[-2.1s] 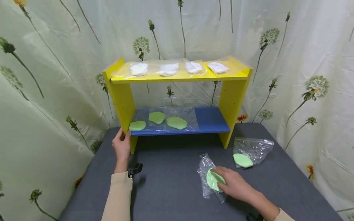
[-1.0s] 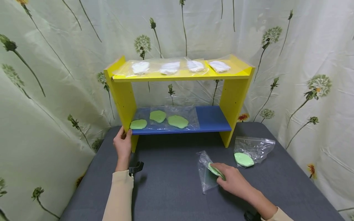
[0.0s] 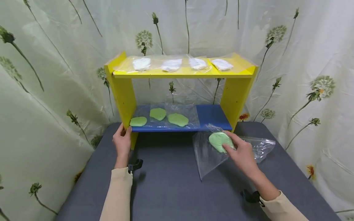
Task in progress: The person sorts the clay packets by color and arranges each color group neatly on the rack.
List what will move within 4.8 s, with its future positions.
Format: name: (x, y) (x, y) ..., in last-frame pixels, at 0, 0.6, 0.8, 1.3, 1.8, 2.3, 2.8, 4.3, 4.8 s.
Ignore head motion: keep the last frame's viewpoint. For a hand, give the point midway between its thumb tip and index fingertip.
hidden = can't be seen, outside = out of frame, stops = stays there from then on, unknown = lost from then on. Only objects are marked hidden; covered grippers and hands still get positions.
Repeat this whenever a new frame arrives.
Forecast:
green clay in clear plastic bag: (218, 144) (218, 112) (216, 103) (216, 90) (196, 106) (192, 110) stops
right hand: (222, 139) (224, 107) (222, 100) (223, 89) (202, 103) (196, 111) (195, 117) (209, 123) (224, 137)

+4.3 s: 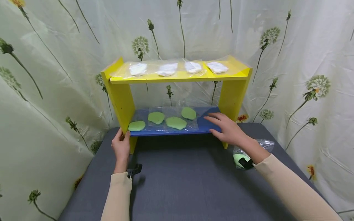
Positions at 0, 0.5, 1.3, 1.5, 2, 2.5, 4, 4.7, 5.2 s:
green clay in clear plastic bag: (243, 158) (243, 158) (243, 158) (241, 157) (244, 161) (240, 154) (225, 142) (211, 114) (209, 110)
right hand: (205, 125) (221, 139) (237, 158) (237, 161) (236, 164) (234, 155) (221, 137) (212, 109) (212, 106)

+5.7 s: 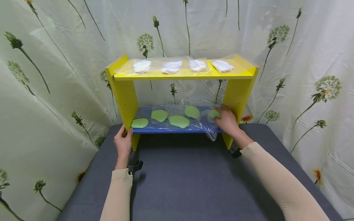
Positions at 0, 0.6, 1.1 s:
right hand: (214, 112) (211, 120) (211, 120)

